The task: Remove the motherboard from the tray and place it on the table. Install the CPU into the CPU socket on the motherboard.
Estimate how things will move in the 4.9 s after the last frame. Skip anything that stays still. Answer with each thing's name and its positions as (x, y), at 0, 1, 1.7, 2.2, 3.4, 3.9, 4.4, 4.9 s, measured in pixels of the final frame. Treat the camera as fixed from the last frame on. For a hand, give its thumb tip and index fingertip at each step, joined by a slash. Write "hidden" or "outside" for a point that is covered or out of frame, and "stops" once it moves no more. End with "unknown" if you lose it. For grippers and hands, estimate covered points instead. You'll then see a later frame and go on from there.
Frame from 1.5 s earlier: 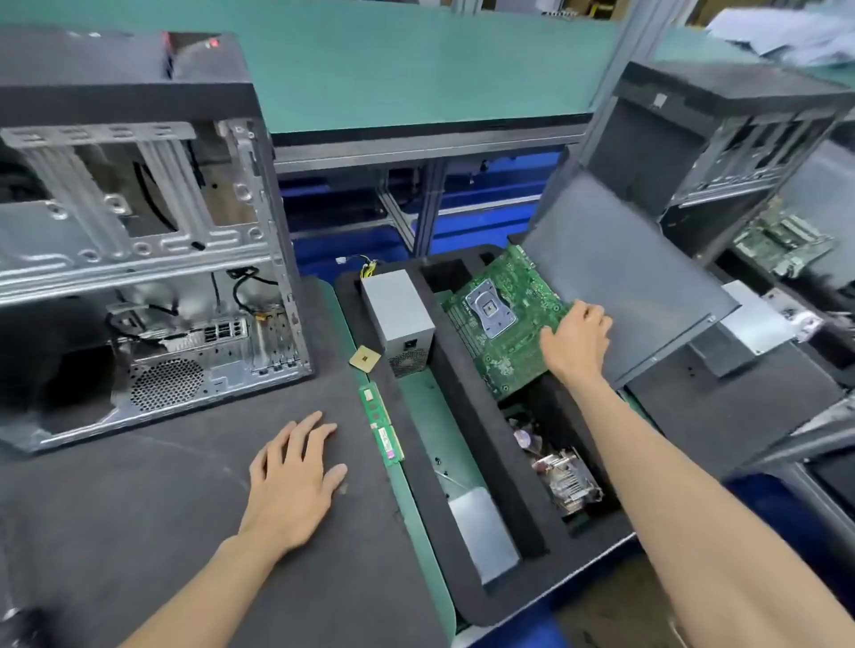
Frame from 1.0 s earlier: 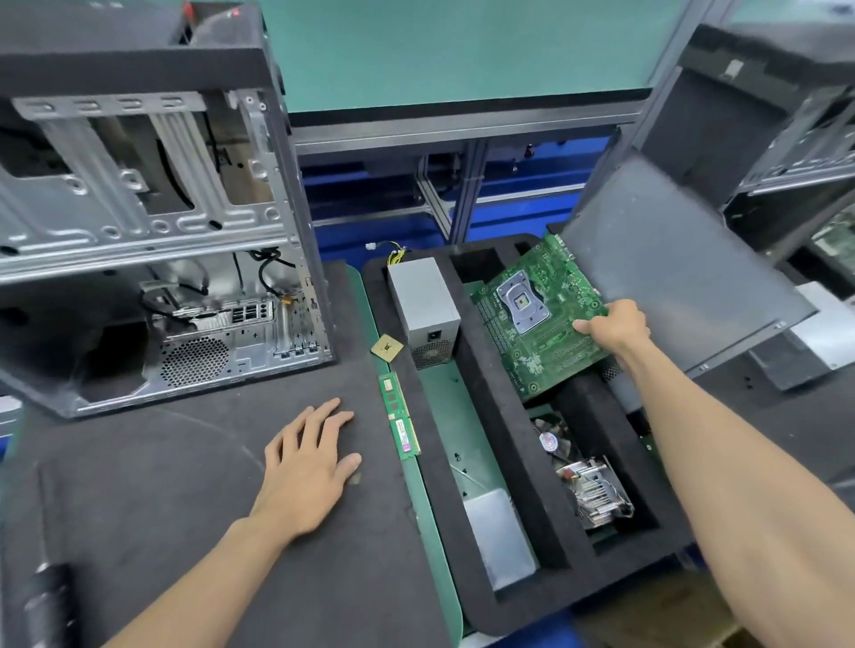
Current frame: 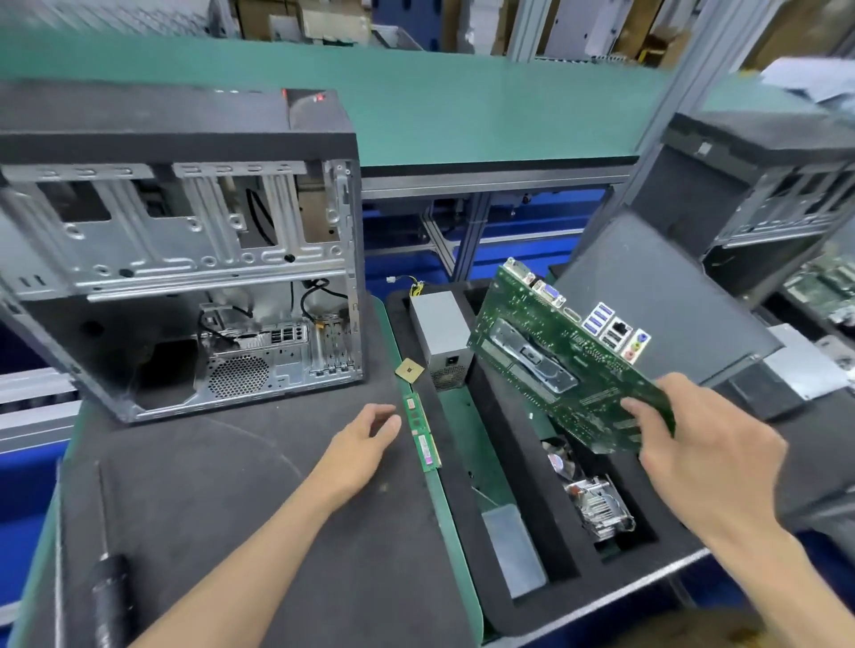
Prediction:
green motherboard: (568, 358) (309, 506) (309, 515) stops
left hand: (395, 414)/(399, 410) (235, 507)/(229, 464) (217, 499)/(205, 478) (230, 511)/(199, 487) (294, 537)/(291, 487) (295, 537)/(289, 489) (290, 479)/(291, 494) (295, 481)/(293, 495)
right hand: (647, 384)/(664, 400) (421, 533)/(387, 515) (367, 488)/(392, 459) (372, 491)/(396, 464) (287, 536)/(293, 491) (283, 467)/(300, 453) (282, 475)/(306, 452) (406, 397)/(410, 385)

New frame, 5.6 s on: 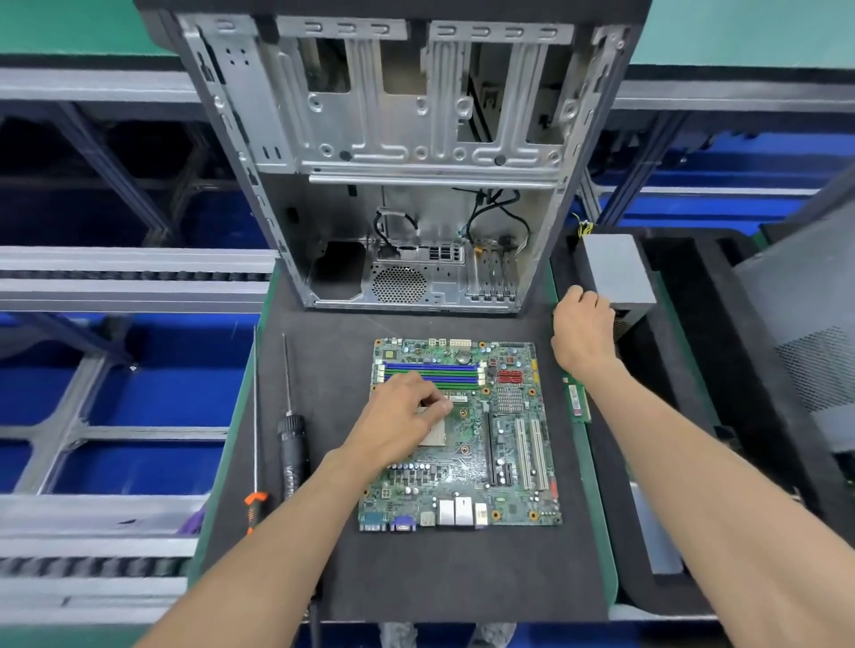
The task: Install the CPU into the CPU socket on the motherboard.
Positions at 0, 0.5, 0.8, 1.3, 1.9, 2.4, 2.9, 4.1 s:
square CPU chip: (516, 371) (468, 424) (455, 439) (434, 440) (425, 435) (425, 429) (430, 428) (433, 428)
left hand: (448, 398)/(443, 411) (450, 398)/(435, 406) (442, 404)/(430, 413) (407, 445)/(427, 416) (426, 456)/(425, 414) (435, 449)/(430, 408) (442, 447)/(437, 402) (436, 429)/(434, 410)
right hand: (570, 334)/(575, 307) (479, 430)/(473, 408) (468, 442)/(455, 425) (446, 447)/(437, 431) (440, 440)/(440, 425) (478, 419)/(473, 407) (488, 422)/(484, 409) (474, 413)/(467, 399)

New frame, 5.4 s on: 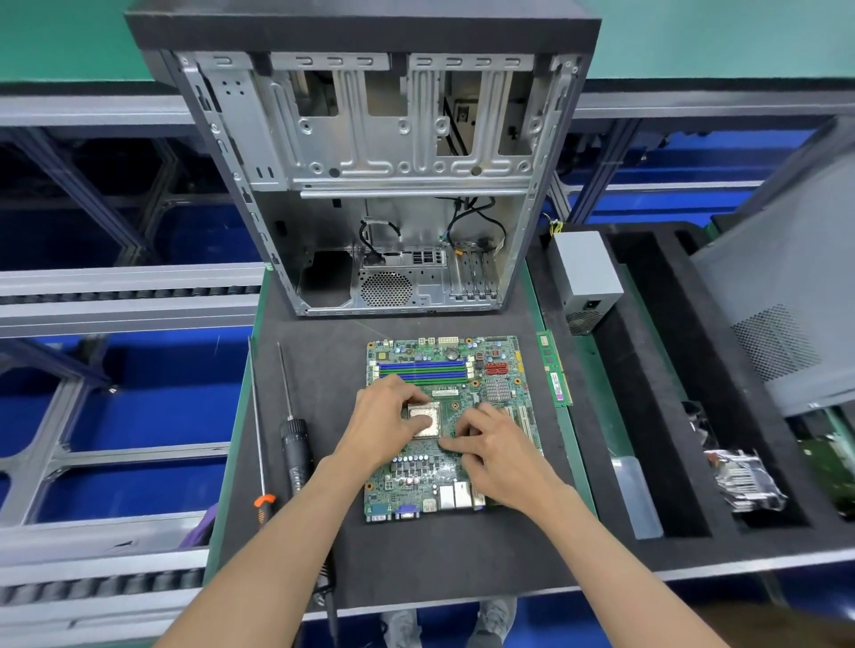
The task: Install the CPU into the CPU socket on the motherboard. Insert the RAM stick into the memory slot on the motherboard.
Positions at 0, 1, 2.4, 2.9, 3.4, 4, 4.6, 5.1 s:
green RAM stick: (554, 367) (554, 367) (557, 363) (491, 336) (424, 338) (419, 352) stops
left hand: (432, 415)/(431, 397) (366, 347)/(368, 356) (466, 390)/(454, 352) (461, 351)/(463, 341) (385, 335)/(390, 322) (361, 360)/(376, 358) (367, 352)/(386, 348) (381, 352)/(389, 356)
right hand: (467, 447)/(439, 437) (474, 347)/(482, 355) (566, 388)/(572, 384) (467, 358)/(470, 349) (458, 335)/(457, 331) (456, 349)/(452, 346) (459, 352)/(453, 352) (468, 346)/(459, 347)

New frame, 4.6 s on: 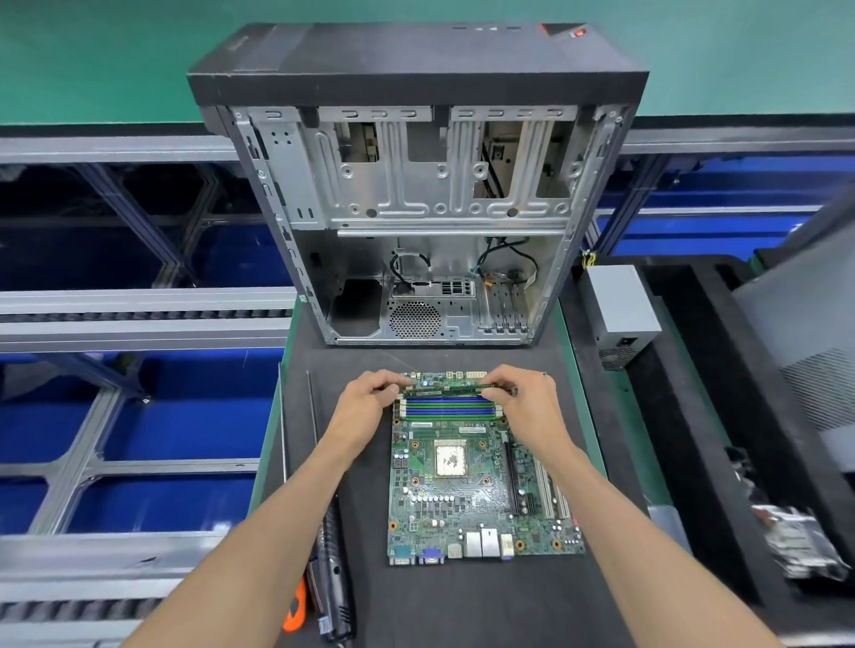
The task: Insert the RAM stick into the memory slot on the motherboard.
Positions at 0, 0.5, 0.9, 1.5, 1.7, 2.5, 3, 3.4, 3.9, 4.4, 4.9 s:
left hand: (395, 385)/(414, 382) (409, 386)/(417, 390) (410, 386)/(419, 389) (411, 386)/(417, 390) (412, 388)/(418, 391) (419, 384)/(400, 391) (418, 388)/(401, 393) (420, 385)/(400, 398) (385, 373)/(390, 386) (392, 375)/(392, 409) (584, 422)/(589, 416)
right hand: (488, 389)/(483, 388) (498, 383)/(489, 384) (502, 383)/(492, 385) (501, 386)/(490, 388) (500, 390)/(492, 391) (482, 386)/(506, 399) (481, 384)/(508, 400) (480, 384)/(506, 399) (506, 365)/(508, 398) (512, 377)/(500, 400) (605, 424)/(586, 425)

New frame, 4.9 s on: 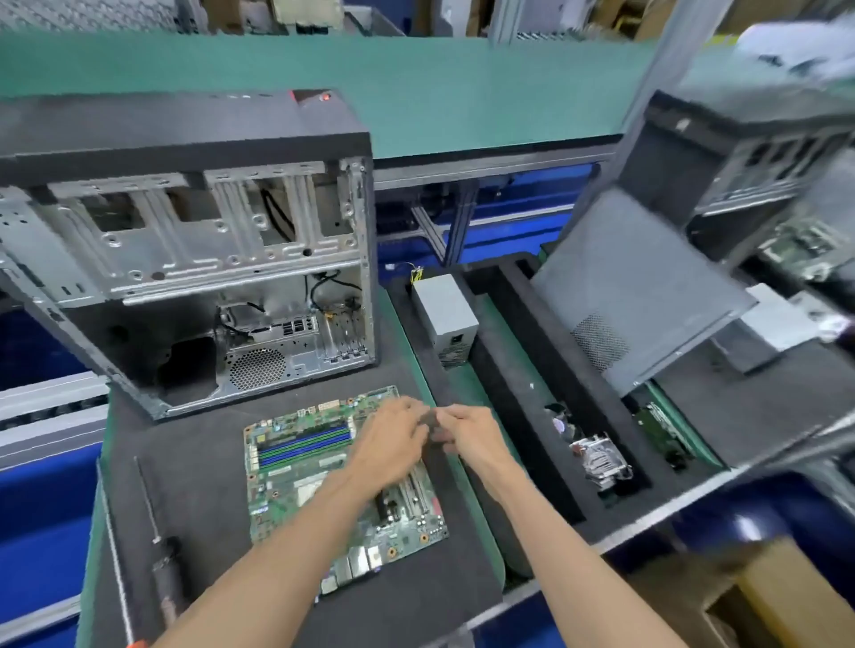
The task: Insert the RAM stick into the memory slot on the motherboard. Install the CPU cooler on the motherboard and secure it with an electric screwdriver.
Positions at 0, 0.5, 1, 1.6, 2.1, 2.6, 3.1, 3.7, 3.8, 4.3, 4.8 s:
CPU cooler with black fan: (603, 462) (603, 462) (597, 450) (606, 417) (441, 373) (311, 413) (301, 409) (307, 412) (305, 413) (302, 413) (306, 433)
left hand: (420, 420)/(427, 413) (528, 427)/(533, 409) (531, 421)/(532, 404) (527, 413)/(528, 398) (447, 352)/(440, 353) (292, 398)/(310, 392) (271, 420)/(270, 397) (237, 448)/(250, 423) (241, 464)/(252, 422) (246, 451)/(253, 441) (242, 493)/(239, 487)
right hand: (438, 416)/(425, 422) (600, 453)/(617, 431) (598, 465)/(617, 446) (599, 430)/(621, 414) (451, 385)/(453, 365) (325, 456)/(309, 359) (305, 449)/(298, 370) (315, 450)/(306, 373) (312, 452)/(303, 375) (303, 461)/(301, 374) (321, 465)/(301, 391)

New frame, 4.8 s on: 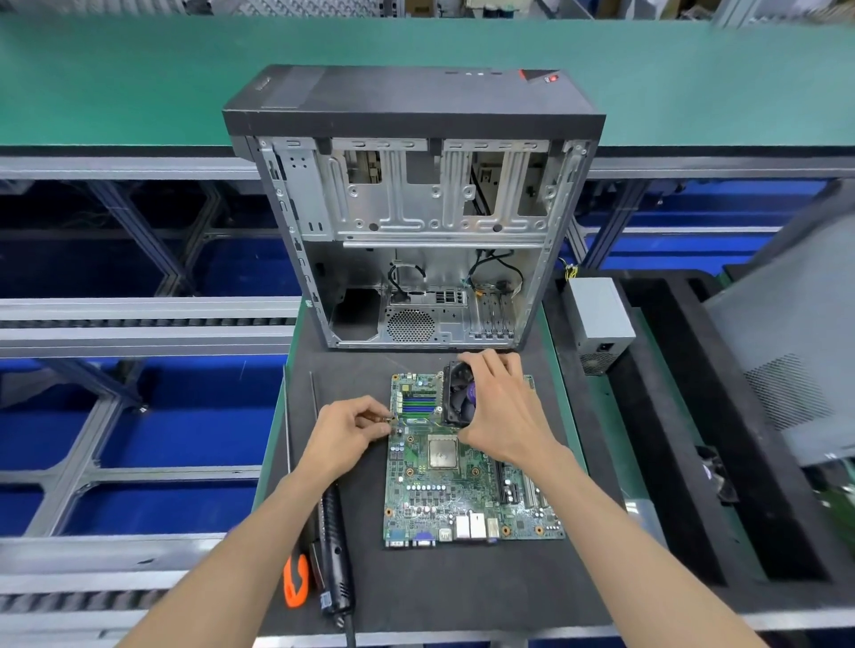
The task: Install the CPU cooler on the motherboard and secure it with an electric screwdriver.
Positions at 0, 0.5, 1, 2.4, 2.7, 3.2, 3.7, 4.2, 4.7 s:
CPU cooler with black fan: (458, 394) (457, 402) (454, 403) (439, 443) (436, 444) (438, 442) (438, 443) (445, 444) (448, 443)
left hand: (390, 428)/(391, 423) (379, 430)/(391, 421) (378, 433)/(388, 425) (380, 433)/(392, 426) (382, 433)/(392, 425) (385, 433)/(392, 426) (385, 433)/(392, 426) (368, 421)/(393, 413) (454, 470)/(455, 394)
right hand: (464, 427)/(461, 355) (469, 433)/(457, 365) (472, 430)/(455, 365) (438, 481)/(434, 408) (434, 484)/(430, 409) (439, 479)/(433, 406) (437, 485)/(433, 414) (460, 478)/(458, 386) (475, 442)/(463, 400)

